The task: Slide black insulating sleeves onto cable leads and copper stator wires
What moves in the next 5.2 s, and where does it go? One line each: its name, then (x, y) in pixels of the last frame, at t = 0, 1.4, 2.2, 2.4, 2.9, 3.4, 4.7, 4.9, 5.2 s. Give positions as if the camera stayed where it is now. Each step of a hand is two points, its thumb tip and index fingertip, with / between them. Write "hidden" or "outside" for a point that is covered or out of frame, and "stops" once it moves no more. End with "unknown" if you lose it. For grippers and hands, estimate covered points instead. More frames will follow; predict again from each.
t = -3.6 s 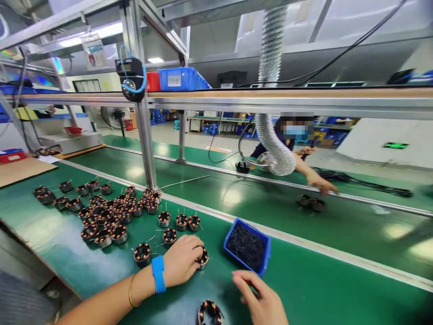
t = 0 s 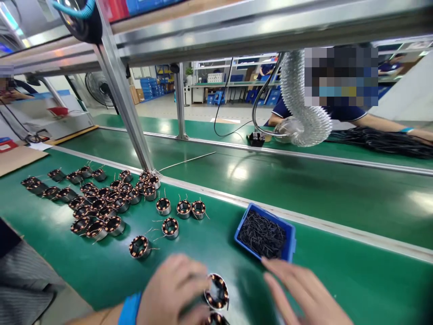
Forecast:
copper-wound stator: (198, 209) (230, 269) (225, 266) stops
copper-wound stator: (184, 209) (184, 209) (189, 215) (192, 237) (195, 237) (195, 237) (193, 236) (192, 239) (193, 265)
left hand: (205, 286)/(211, 274) (219, 270)/(231, 277) (189, 219)/(193, 220) (189, 230)/(195, 235) (202, 249)/(196, 245) (202, 250)/(196, 245) (198, 249)/(196, 241) (198, 252)/(195, 248) (193, 281)/(194, 262)

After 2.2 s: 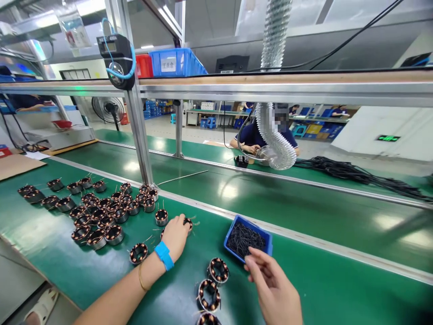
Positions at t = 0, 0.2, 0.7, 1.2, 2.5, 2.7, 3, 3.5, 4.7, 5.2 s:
copper-wound stator: (186, 225) (188, 244) (190, 245) (191, 245) (189, 245) (189, 247) (190, 268) stops
copper-wound stator: (164, 236) (164, 236) (164, 236) (164, 236) (164, 236) (164, 236) (164, 236) (173, 236) (183, 238) (183, 239)
left hand: (185, 229)/(189, 230) (185, 238)/(191, 243) (196, 257)/(191, 253) (196, 257)/(191, 253) (193, 256)/(191, 250) (193, 259)/(190, 257) (189, 283)/(190, 266) (175, 241)/(174, 238) (186, 247)/(185, 242) (187, 246)/(185, 243)
right hand: (249, 260)/(247, 252) (229, 236)/(228, 234) (199, 230)/(200, 233) (199, 230)/(200, 233) (211, 255)/(191, 246) (233, 235)/(223, 230) (249, 239)/(244, 238) (240, 227)/(240, 233) (192, 229)/(190, 230) (191, 230)/(190, 230)

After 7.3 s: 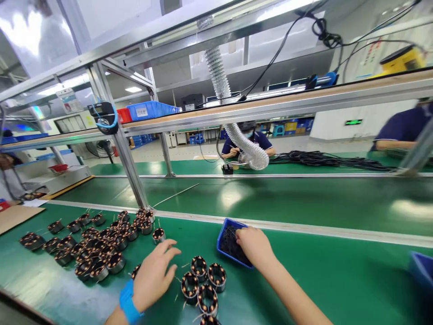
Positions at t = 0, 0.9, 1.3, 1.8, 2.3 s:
copper-wound stator: (137, 273) (157, 263) (160, 268) stops
left hand: (168, 270)/(179, 256) (151, 281)/(165, 277) (153, 278)/(164, 284) stops
right hand: (242, 237)/(240, 241) (176, 246)/(168, 247) (171, 249)/(163, 250) (172, 251)/(165, 255) (168, 251)/(164, 254)

